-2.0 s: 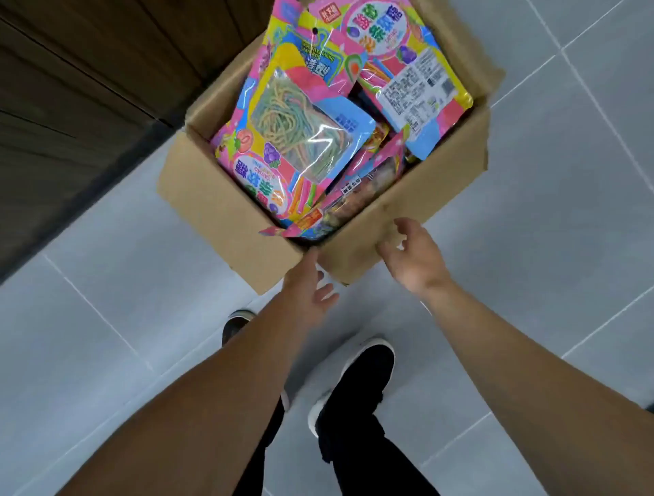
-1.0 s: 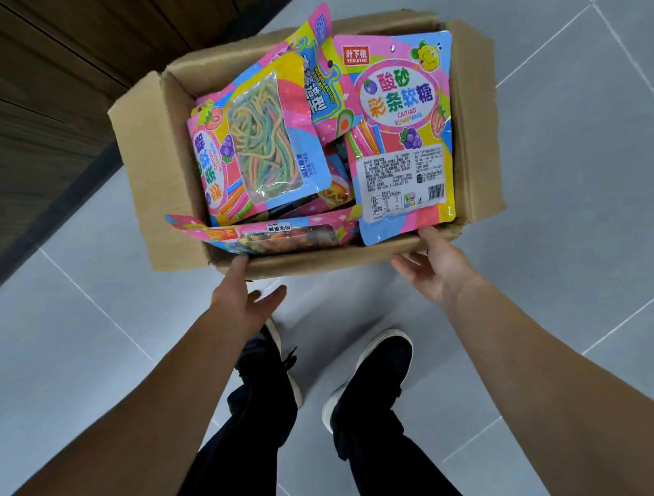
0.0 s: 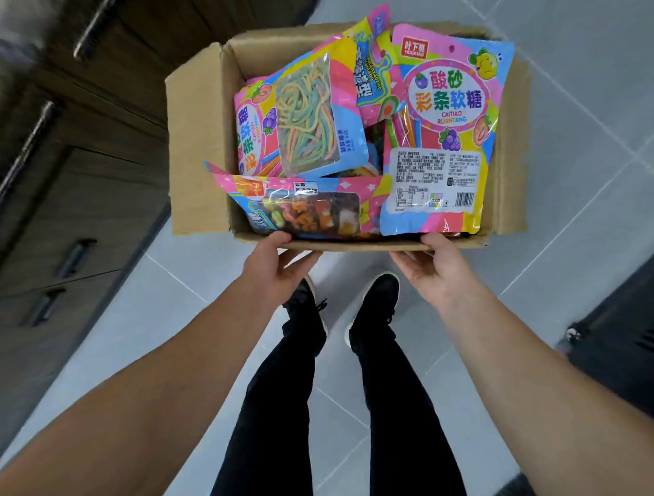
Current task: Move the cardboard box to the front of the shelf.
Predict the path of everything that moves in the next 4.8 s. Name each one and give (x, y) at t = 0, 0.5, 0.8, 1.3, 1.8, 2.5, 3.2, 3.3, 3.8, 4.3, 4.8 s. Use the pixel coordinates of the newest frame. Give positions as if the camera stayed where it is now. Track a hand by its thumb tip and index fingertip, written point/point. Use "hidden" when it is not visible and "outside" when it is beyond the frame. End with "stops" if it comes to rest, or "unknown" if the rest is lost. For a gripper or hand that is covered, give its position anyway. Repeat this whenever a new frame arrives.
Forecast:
open cardboard box: (353, 138) outside hidden hidden hidden hidden hidden hidden hidden hidden hidden
left hand: (297, 239)/(298, 235) (469, 176)/(470, 186) unknown
right hand: (413, 238)/(410, 229) outside unknown

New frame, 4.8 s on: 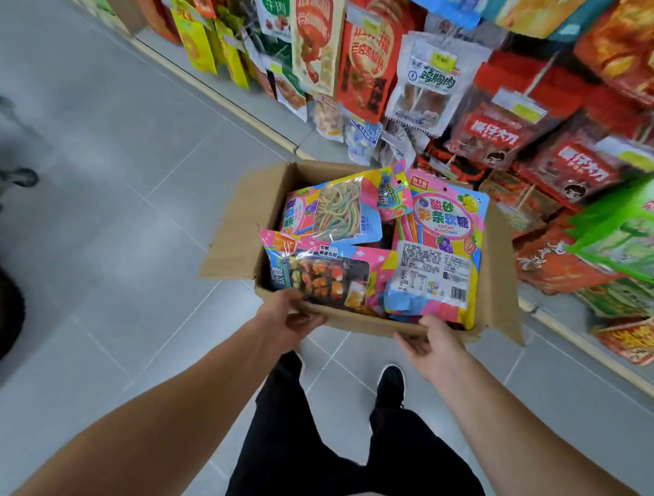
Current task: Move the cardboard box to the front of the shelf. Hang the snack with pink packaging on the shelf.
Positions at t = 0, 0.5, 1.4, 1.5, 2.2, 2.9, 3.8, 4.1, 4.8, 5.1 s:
open cardboard box: (370, 248) (323, 208) (281, 195) (281, 199) (282, 205) (280, 193) stops
pink sushi gummy packet: (327, 274) (327, 274) (327, 274) (327, 274) (327, 274) (327, 274) (244, 160) (245, 163) (239, 113) (217, 66)
left hand: (307, 298)/(304, 304) (250, 225)/(249, 228) (218, 199)/(221, 200) (222, 203)/(223, 204) (235, 211)/(235, 215) (240, 191)/(242, 191) (229, 172)/(230, 174) (232, 171)/(237, 168) (218, 119)/(226, 116) (195, 77)/(199, 70)
right hand: (414, 318)/(414, 319) (331, 257)/(335, 261) (263, 232)/(267, 234) (265, 236)/(268, 237) (266, 235)/(269, 236) (264, 209)/(266, 206) (252, 170)/(255, 170) (251, 174)/(252, 173) (239, 114)/(252, 118) (219, 73)/(226, 70)

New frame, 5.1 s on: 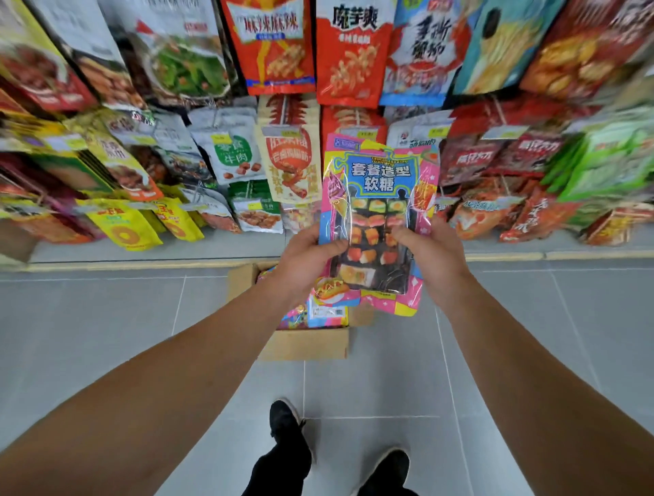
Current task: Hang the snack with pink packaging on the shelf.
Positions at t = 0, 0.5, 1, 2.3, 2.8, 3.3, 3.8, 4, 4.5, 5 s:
pink sushi gummy packet: (376, 225) outside hidden hidden hidden hidden hidden hidden hidden hidden
left hand: (345, 247)/(351, 239) (609, 142)/(586, 137) outside unknown
right hand: (389, 229)/(392, 223) outside outside unknown

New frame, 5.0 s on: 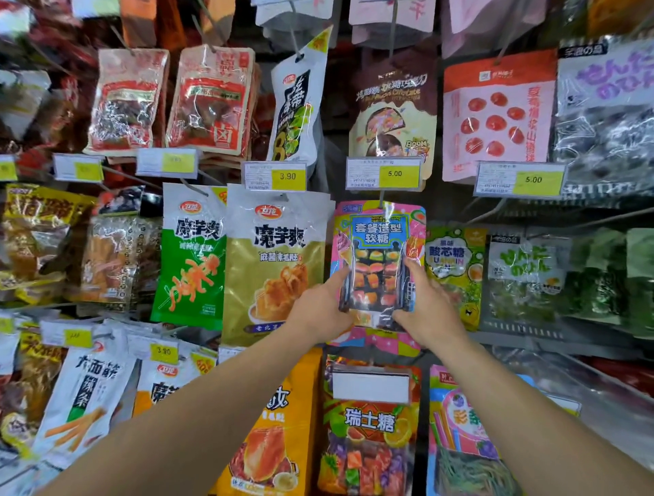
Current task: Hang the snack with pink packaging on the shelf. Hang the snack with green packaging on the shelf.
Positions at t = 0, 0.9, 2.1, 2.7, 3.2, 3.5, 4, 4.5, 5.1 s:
left hand: (352, 313)/(348, 262) (302, 402)/(304, 355) outside outside outside unknown
right hand: (391, 312)/(406, 254) (358, 428)/(379, 362) unknown

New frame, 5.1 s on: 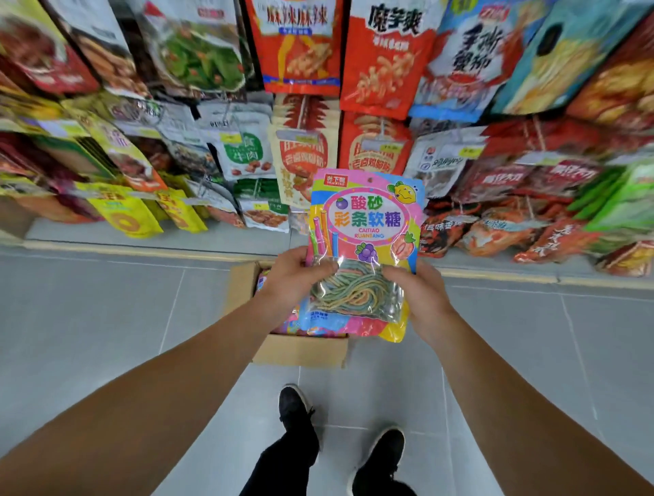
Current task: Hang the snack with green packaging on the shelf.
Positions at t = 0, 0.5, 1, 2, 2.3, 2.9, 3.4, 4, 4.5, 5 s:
packet of green rainbow gummy strings: (362, 254) (577, 249) outside outside outside outside outside outside outside outside
left hand: (340, 268)/(332, 265) (612, 298)/(595, 300) outside outside outside outside outside outside outside outside
right hand: (380, 270)/(376, 260) outside outside outside unknown

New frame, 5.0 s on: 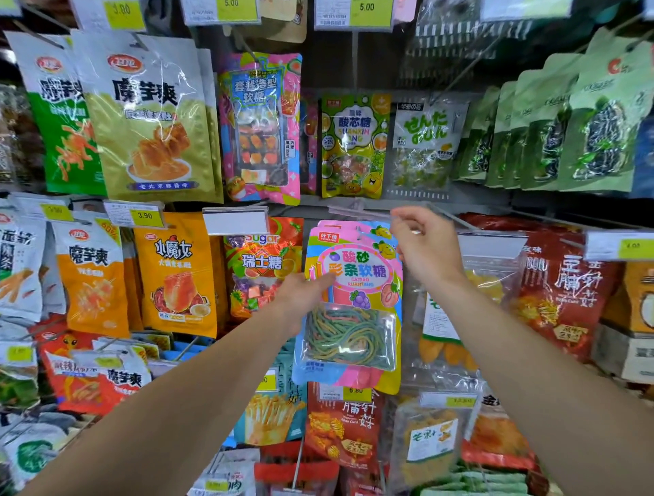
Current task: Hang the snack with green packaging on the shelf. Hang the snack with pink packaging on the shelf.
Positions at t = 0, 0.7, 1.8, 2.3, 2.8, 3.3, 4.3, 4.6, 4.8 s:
packet of green rainbow gummy strings: (350, 309) (357, 307) (376, 278) (376, 282) (376, 282) hidden hidden hidden hidden
hinged price tag holder: (360, 212) (359, 225) (359, 225) (359, 225) hidden hidden hidden hidden hidden
left hand: (337, 271)/(333, 283) (331, 278)/(328, 294) (317, 313)/(317, 273) (251, 427)/(256, 387) outside outside outside outside outside
right hand: (394, 219)/(388, 212) (359, 323)/(388, 271) (331, 325)/(351, 284) (294, 451)/(314, 399) outside outside outside outside outside

